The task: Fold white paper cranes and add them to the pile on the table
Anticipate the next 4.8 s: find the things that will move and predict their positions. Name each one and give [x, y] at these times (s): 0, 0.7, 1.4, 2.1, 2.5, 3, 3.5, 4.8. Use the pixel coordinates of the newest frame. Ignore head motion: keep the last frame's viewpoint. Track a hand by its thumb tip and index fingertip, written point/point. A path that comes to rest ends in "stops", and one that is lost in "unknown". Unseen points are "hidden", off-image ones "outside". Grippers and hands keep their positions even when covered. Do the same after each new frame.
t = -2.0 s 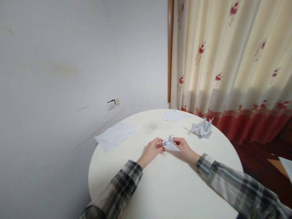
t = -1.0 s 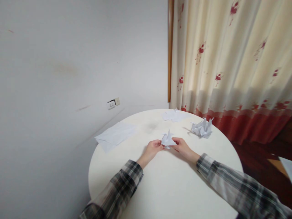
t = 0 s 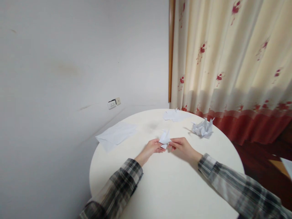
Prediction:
left hand: [164, 143]/[164, 144] [163, 141]/[161, 142] [158, 140]/[160, 138] [159, 141]/[161, 140] [160, 143]/[162, 141] [163, 142]/[162, 142] [165, 143]/[163, 143] [163, 141]/[165, 144]

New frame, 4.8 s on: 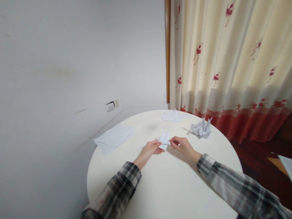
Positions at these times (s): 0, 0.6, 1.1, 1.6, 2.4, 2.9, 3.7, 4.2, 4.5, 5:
left hand: [162, 142]/[163, 145] [163, 143]/[164, 145] [161, 142]/[164, 144] [160, 141]/[164, 143] [159, 139]/[161, 139] stops

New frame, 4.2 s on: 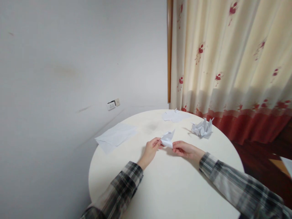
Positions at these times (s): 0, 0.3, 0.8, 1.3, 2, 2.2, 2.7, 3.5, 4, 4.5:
right hand: [171, 147]/[172, 148] [171, 146]/[171, 149] [170, 147]/[172, 148] [171, 147]/[171, 148] [171, 147]/[172, 147] [172, 145]/[173, 146] [174, 140]/[175, 142] [179, 138]/[177, 137] [177, 139]/[175, 130] [178, 143]/[174, 141]

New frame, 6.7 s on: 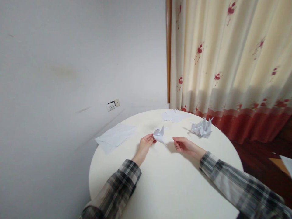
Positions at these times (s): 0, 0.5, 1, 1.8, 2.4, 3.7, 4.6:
white paper crane: [159, 136] [169, 143] [167, 146] [165, 144] [165, 142] [165, 138] [167, 140]
left hand: [157, 138]/[156, 135] [165, 146]/[163, 142] [164, 145]/[164, 145] [162, 145]/[163, 145] [162, 144]/[161, 145] [162, 142]/[163, 142] [164, 141]/[161, 143]
right hand: [173, 139]/[174, 142] [171, 139]/[172, 140] [169, 143]/[170, 146] [172, 145]/[173, 148] [173, 144]/[172, 145] [172, 142]/[170, 142] [171, 142]/[171, 142]

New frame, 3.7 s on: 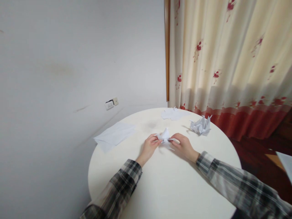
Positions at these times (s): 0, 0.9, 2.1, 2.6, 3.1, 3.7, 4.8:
white paper crane: [164, 137] [166, 139] [165, 137] [165, 137] [165, 142] stops
left hand: [162, 141]/[162, 141] [164, 140]/[161, 142] [162, 139]/[162, 138] [160, 138]/[160, 137] [162, 144]/[160, 145] stops
right hand: [171, 141]/[169, 141] [170, 141]/[170, 141] [171, 139]/[171, 139] [170, 138]/[169, 138] [170, 144]/[171, 143] [171, 146]/[171, 147] [170, 146]/[171, 146]

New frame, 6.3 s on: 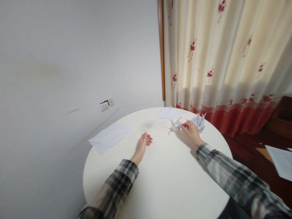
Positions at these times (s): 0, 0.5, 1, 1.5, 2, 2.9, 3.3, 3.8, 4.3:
white paper crane: [176, 125] [179, 121] [183, 120] [182, 121] [182, 124] [182, 122] [190, 122] stops
flat white paper sheet: [110, 136] [110, 136] [110, 136] [110, 136] [110, 136] [110, 136] [110, 136] [110, 136] [116, 128]
left hand: [146, 133]/[150, 137] [146, 133]/[150, 137] [146, 133]/[150, 137] [148, 134]/[151, 138] [148, 134]/[151, 138] [148, 134]/[151, 138] [139, 135]/[138, 132] [124, 137]/[120, 136] [122, 133]/[123, 128]
right hand: [182, 126]/[182, 127] [183, 123]/[186, 126] [184, 126]/[188, 127] [187, 121]/[187, 122] [188, 123]/[187, 124] [189, 120]/[189, 119] [179, 133]/[175, 130] [183, 135]/[180, 136] [183, 135]/[181, 136]

